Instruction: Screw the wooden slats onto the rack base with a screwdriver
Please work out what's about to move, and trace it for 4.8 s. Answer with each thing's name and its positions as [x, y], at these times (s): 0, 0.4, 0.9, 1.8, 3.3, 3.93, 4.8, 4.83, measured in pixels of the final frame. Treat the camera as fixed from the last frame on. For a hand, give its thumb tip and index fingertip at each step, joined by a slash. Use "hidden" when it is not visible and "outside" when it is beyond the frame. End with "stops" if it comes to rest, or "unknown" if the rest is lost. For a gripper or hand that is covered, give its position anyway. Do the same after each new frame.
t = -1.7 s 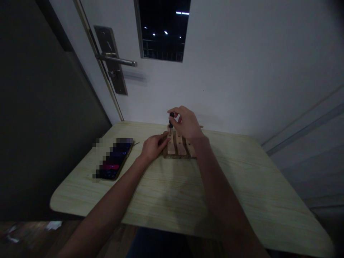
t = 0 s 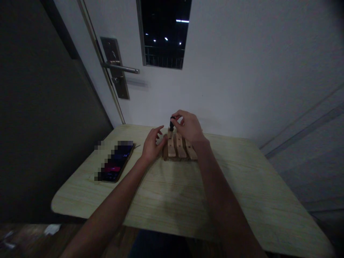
left hand: [167, 137]/[164, 126] [174, 128]/[173, 121] [174, 126]/[176, 118] [177, 128]/[175, 121] [170, 129]/[172, 118] [171, 129]/[171, 118] [175, 131]/[170, 120] [174, 131]/[170, 120]
right hand: [173, 120]/[172, 118] [172, 121]/[172, 120] [200, 134]/[201, 127] [195, 141]/[196, 136] stops

